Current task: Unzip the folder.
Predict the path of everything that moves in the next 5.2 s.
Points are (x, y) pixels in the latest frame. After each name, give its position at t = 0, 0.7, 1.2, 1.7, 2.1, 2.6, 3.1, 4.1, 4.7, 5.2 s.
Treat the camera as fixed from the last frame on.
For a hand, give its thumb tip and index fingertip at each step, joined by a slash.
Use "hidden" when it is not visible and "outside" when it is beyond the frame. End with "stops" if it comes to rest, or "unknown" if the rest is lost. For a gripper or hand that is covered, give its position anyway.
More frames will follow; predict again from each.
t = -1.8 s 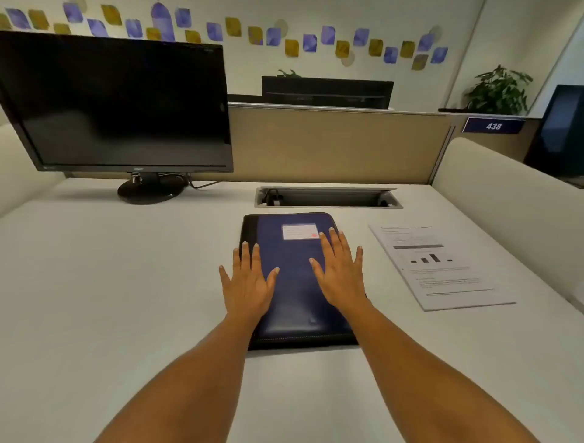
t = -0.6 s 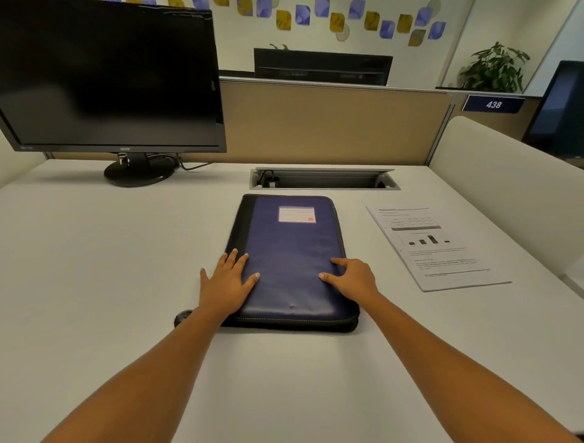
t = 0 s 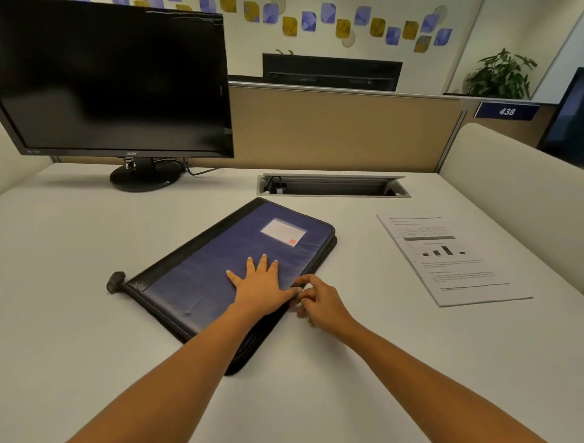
blue zippered folder with black trim: (237, 269) (235, 263) (232, 260) (233, 259) (232, 260) (233, 261) (233, 263) (233, 261) stops
left hand: (298, 286)/(275, 256) (223, 312)/(255, 277) (235, 307)/(244, 268) (292, 307)/(271, 265) (292, 307)/(271, 264) (291, 308)/(272, 265) (292, 311)/(272, 270) (294, 308)/(273, 266) (297, 302)/(274, 260) (302, 293)/(275, 257)
right hand: (305, 299)/(296, 284) (345, 261)/(342, 258) (336, 259)/(336, 255) (323, 239)/(327, 229) (324, 231)/(322, 229) (328, 237)/(324, 237) (327, 231)/(325, 229) (325, 243)/(323, 242) (328, 269)/(325, 269) (334, 285)/(332, 285)

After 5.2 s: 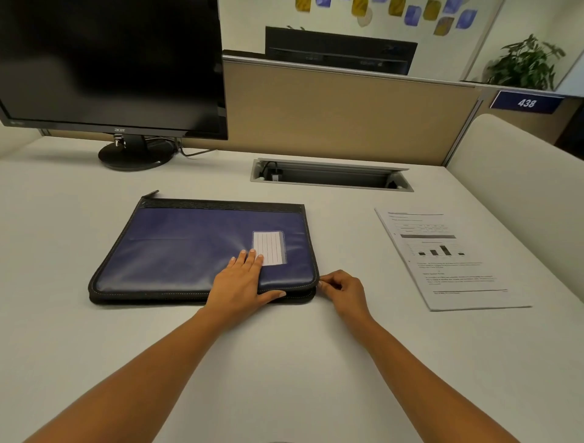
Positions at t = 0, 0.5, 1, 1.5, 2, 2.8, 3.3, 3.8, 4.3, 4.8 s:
right hand: (320, 281)/(318, 281) (318, 287)/(317, 287) (319, 286)/(320, 286) (322, 285)/(323, 286) (319, 288)/(320, 289) (329, 272)/(328, 271) (320, 287)/(320, 290) (307, 292)/(310, 295) (307, 288)/(311, 291) (304, 291)/(307, 294)

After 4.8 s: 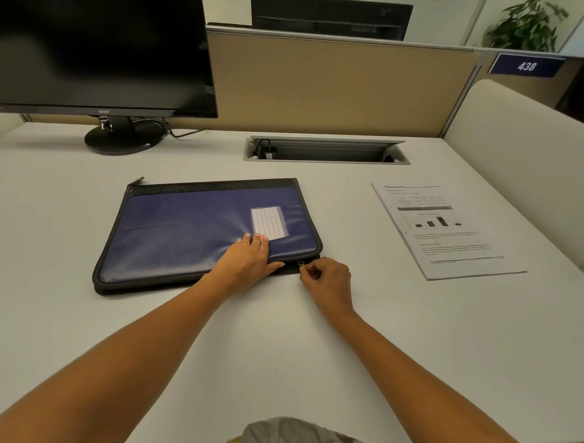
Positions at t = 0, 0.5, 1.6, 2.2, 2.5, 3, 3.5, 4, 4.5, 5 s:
blue zippered folder with black trim: (211, 230) (210, 230) (223, 230) (225, 230) (233, 227) (244, 223) (243, 220) (243, 221) (245, 222) (250, 220)
left hand: (281, 260)/(263, 233) (281, 261)/(264, 232) (268, 259)/(256, 235) (264, 268)/(260, 235) (256, 276)/(246, 238) (271, 264)/(248, 254) (277, 258)/(253, 253) (275, 263)/(254, 243) (235, 305)/(247, 252) (253, 295)/(265, 246)
right hand: (302, 267)/(305, 269) (288, 269)/(289, 269) (285, 261)/(288, 263) (279, 264)/(281, 265) (297, 253)/(300, 256) (309, 242)/(310, 241) (285, 262)/(285, 261) (273, 277)/(272, 278) (274, 273)/(274, 272) (298, 260)/(296, 259)

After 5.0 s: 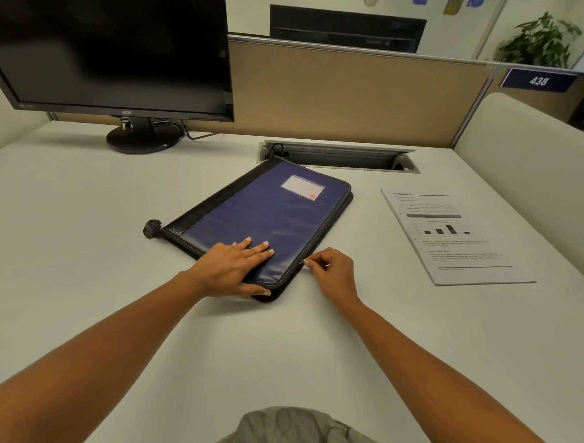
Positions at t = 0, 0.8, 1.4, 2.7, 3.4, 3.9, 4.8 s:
blue zippered folder with black trim: (264, 218) (268, 219) (268, 220) (266, 218) (261, 217) (263, 192) (270, 194)
left hand: (266, 290)/(276, 245) (301, 280)/(292, 241) (300, 284)/(290, 246) (306, 283)/(285, 253) (274, 285)/(267, 248) (256, 223)/(254, 209) (273, 229)/(270, 214)
right hand: (308, 259)/(306, 259) (326, 257)/(324, 257) (324, 255)/(322, 254) (316, 262)/(320, 272) (306, 254)/(315, 269) (302, 206)/(304, 221) (276, 239)/(278, 250)

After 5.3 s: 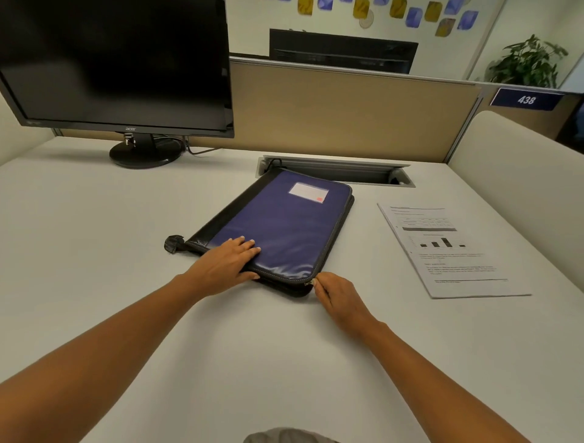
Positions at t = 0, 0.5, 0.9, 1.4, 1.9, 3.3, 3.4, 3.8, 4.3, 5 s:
left hand: (259, 272)/(259, 241) (266, 261)/(259, 238) (275, 266)/(268, 240) (277, 267)/(268, 246) (284, 270)/(278, 291) (219, 276)/(211, 293) (219, 277)/(211, 293) (226, 267)/(219, 279) (224, 268)/(217, 284) (222, 268)/(213, 282)
right hand: (314, 280)/(319, 292) (324, 281)/(335, 296) (298, 283)/(302, 296) (280, 280)/(285, 287) (282, 284)/(282, 285) (307, 277)/(311, 255) stops

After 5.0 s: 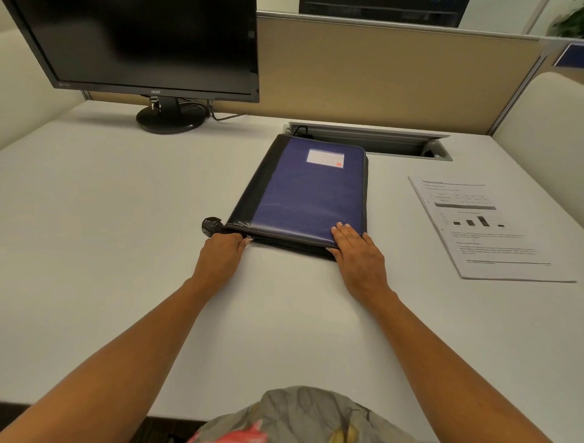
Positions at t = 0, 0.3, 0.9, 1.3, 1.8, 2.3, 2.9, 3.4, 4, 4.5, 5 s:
left hand: (245, 235)/(236, 248) (246, 234)/(236, 247) (254, 236)/(249, 243) (260, 235)/(254, 245) (245, 236)/(239, 250) (244, 236)/(237, 248) (252, 241)/(249, 246) (240, 236)/(239, 248) (218, 234)/(217, 249) (215, 234)/(211, 246) (205, 242)/(198, 253)

